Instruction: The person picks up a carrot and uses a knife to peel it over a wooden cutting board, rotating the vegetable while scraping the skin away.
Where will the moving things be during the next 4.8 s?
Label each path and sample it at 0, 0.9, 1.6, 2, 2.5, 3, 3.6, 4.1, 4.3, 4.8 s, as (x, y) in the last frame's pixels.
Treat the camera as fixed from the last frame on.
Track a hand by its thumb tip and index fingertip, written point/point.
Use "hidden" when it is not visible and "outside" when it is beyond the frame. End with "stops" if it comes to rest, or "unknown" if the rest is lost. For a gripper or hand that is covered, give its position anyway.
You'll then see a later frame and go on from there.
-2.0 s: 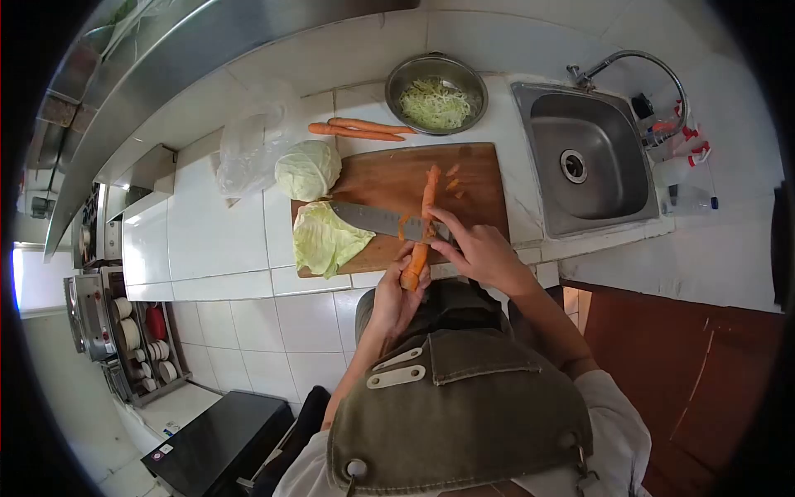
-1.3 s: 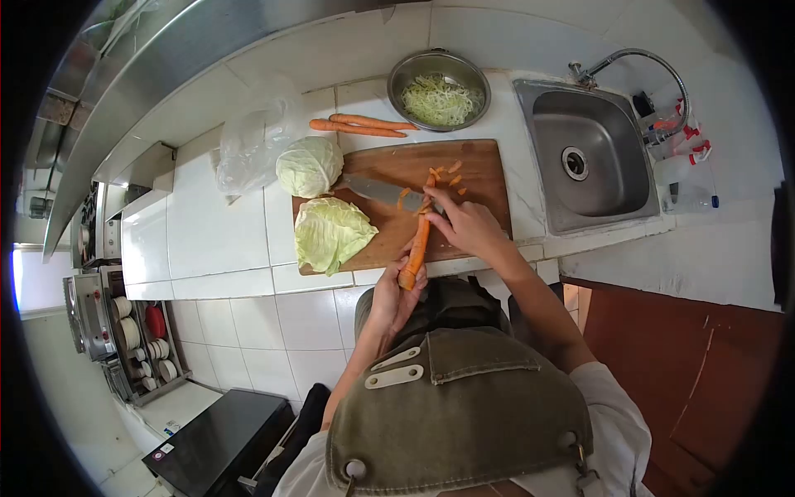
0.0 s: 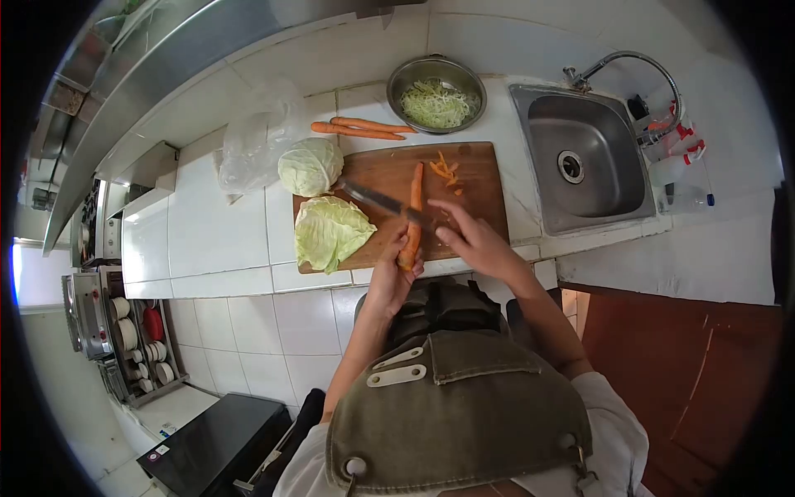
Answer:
large kitchen knife: (400, 209) (389, 262) (390, 259) (389, 259) (389, 261) (389, 261) (389, 253) (395, 235) (391, 253) (395, 240)
left hand: (402, 240)/(414, 224) (401, 230)/(420, 208) (407, 227)/(420, 210) (404, 229)/(417, 210) (404, 229)/(418, 213) (403, 232)/(420, 223) (398, 230)/(416, 223) (402, 233)/(423, 222) (405, 226)/(420, 209) (410, 227)/(423, 207)
right hand: (441, 229)/(436, 201) (430, 281)/(418, 237) (432, 276)/(424, 230) (431, 276)/(422, 232) (432, 278)/(422, 231) (431, 279)/(423, 229) (431, 272)/(422, 226) (438, 259)/(430, 217) (433, 270)/(424, 225) (437, 261)/(429, 217)

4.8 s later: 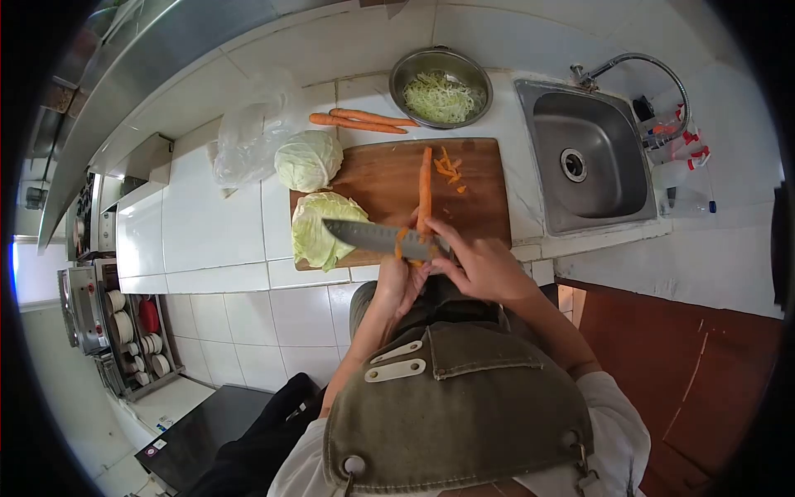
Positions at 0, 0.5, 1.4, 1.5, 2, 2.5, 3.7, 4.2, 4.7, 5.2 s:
long orange carrot: (425, 205) (422, 208) (425, 211) (426, 216) (427, 227) (426, 230) (418, 231) (418, 232) (411, 223) (419, 208)
large kitchen knife: (396, 241) (397, 242) (401, 217) (405, 209) (409, 188) (412, 193) (426, 178) (432, 178) (427, 179) (390, 256)
left hand: (412, 227)/(426, 207) (401, 232)/(421, 221) (408, 239)/(421, 231) (412, 241)/(426, 228) (416, 252)/(424, 229) (413, 258)/(423, 233) (403, 257)/(413, 236) (403, 257)/(414, 237) (400, 239)/(410, 222) (407, 224)/(431, 208)
right hand: (439, 263)/(432, 218) (437, 261)/(434, 221) (438, 240)/(436, 201) (439, 233)/(437, 196) (437, 209)/(436, 180) (442, 210)/(440, 181) (453, 194)/(458, 172) (461, 198)/(454, 178) (457, 205)/(459, 182) (433, 280)/(429, 231)

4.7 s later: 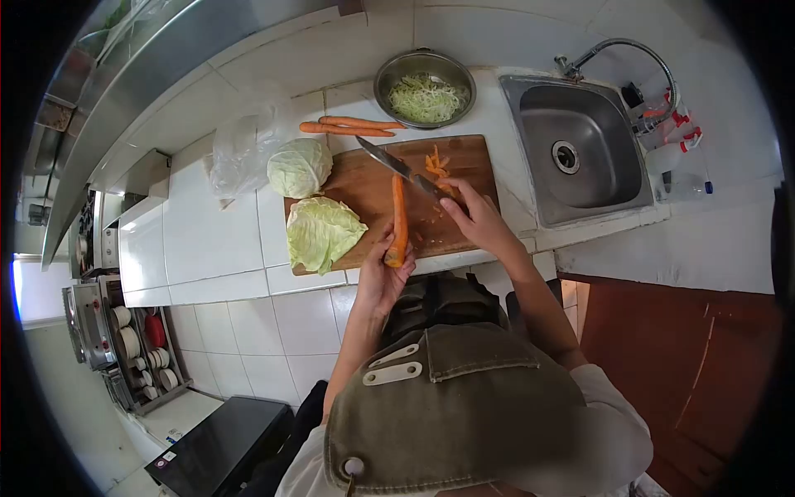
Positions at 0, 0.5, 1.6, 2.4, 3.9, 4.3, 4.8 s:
long orange carrot: (400, 221) (406, 206) (404, 203) (408, 199) (402, 202) (407, 198) (413, 197)
large kitchen knife: (414, 178) (378, 254) (377, 249) (381, 249) (377, 258) (379, 235) (383, 238)
left hand: (390, 238)/(400, 221) (394, 222)/(418, 206) (389, 229)/(399, 217) (393, 225)/(409, 218) (388, 237)/(402, 219) (394, 226)/(408, 220) (393, 232)/(414, 226)
right hand: (444, 201)/(445, 179) (422, 275)/(415, 227) (416, 271)/(414, 231) (423, 270)/(419, 223) (418, 278)/(413, 232) (422, 258)/(417, 216) (427, 263)/(421, 216)

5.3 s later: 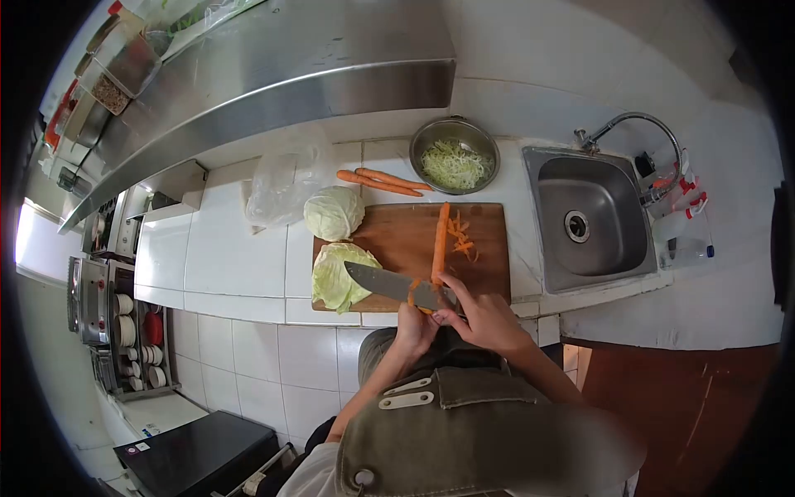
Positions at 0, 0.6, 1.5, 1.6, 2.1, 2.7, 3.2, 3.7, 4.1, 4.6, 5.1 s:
long orange carrot: (439, 256) (435, 251) (438, 256) (437, 260) (431, 263) (435, 269) (441, 274) (439, 275) (439, 275) (440, 279) (438, 281)
large kitchen knife: (410, 291) (409, 301) (411, 297) (414, 290) (411, 297) (415, 278) (421, 276) (423, 281) (423, 281) (422, 268) (423, 261)
left hand: (415, 283)/(433, 284) (419, 284)/(433, 278) (414, 290)/(430, 283) (415, 293)/(430, 289) (411, 294)/(426, 289) (419, 293)/(431, 299) (423, 296)/(433, 302) (425, 297)/(437, 297) stops
right hand: (444, 314)/(446, 272) (444, 322)/(444, 280) (446, 320)/(443, 275) (449, 313)/(449, 270) (442, 317)/(441, 277) (442, 300)/(443, 263) (449, 294)/(449, 262) (452, 300)/(450, 266) (451, 301)/(452, 267) (448, 287)/(449, 257) (446, 279)/(450, 255)

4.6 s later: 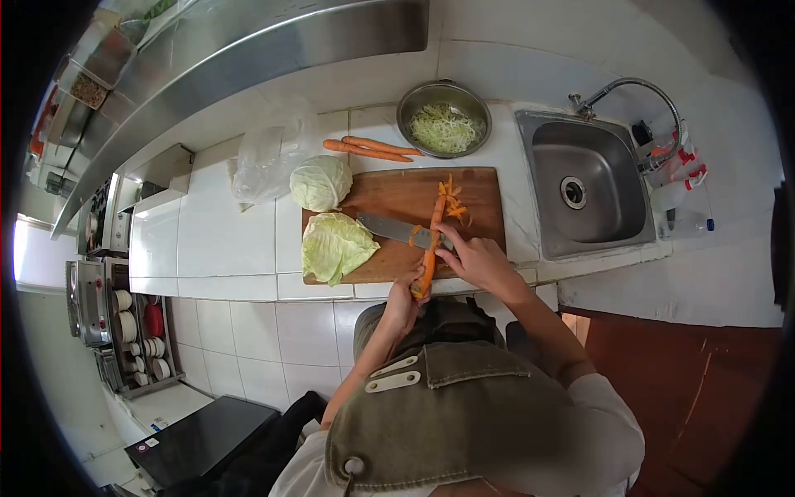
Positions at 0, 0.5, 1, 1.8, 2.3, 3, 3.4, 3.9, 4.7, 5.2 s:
long orange carrot: (432, 246) (431, 248) (432, 250) (430, 253) (431, 253) (431, 251) (428, 258) (412, 257) (400, 251) (402, 245)
large kitchen knife: (414, 235) (414, 228) (419, 226) (421, 223) (424, 212) (423, 203) (425, 197) (433, 195) (451, 197) (453, 194)
left hand: (419, 266)/(431, 263) (420, 269)/(431, 263) (419, 272)/(432, 269) (417, 273)/(428, 275) (419, 273)/(429, 277) (418, 275)/(429, 272) (414, 283)/(425, 275) (398, 285)/(408, 271) (385, 273)/(395, 275) (392, 270)/(399, 266)
right hand: (441, 254)/(441, 222) (438, 246)/(443, 221) (444, 244)/(448, 218) (448, 240)/(451, 208) (445, 231)/(444, 203) (438, 217)/(452, 205) (442, 209)/(454, 200) (457, 215)/(459, 205) (472, 222)/(466, 199) (472, 224)/(468, 203)

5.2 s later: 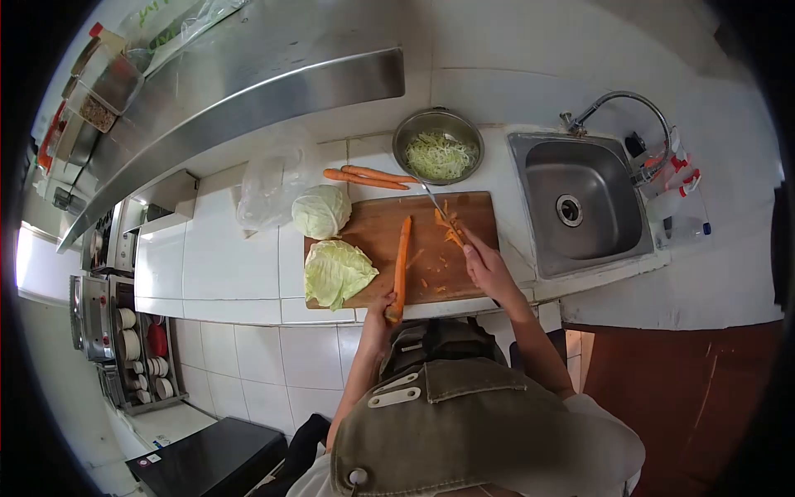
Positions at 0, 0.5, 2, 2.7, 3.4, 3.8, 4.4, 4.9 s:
long orange carrot: (400, 270) (407, 246) (409, 255) (418, 257) stops
large kitchen knife: (447, 220) (397, 268) (392, 298) (394, 282) (395, 301) stops
left hand: (390, 294)/(398, 290) (407, 267)/(422, 269) (403, 273)/(421, 273) (406, 278)/(428, 279) (405, 274)/(420, 277) (400, 274)/(417, 270) (403, 274)/(421, 272) (405, 277)/(424, 279)
right hand: (466, 248)/(462, 228) (434, 292)/(422, 260) (429, 317)/(424, 283) (428, 305)/(425, 280) (433, 320)/(427, 284) stops

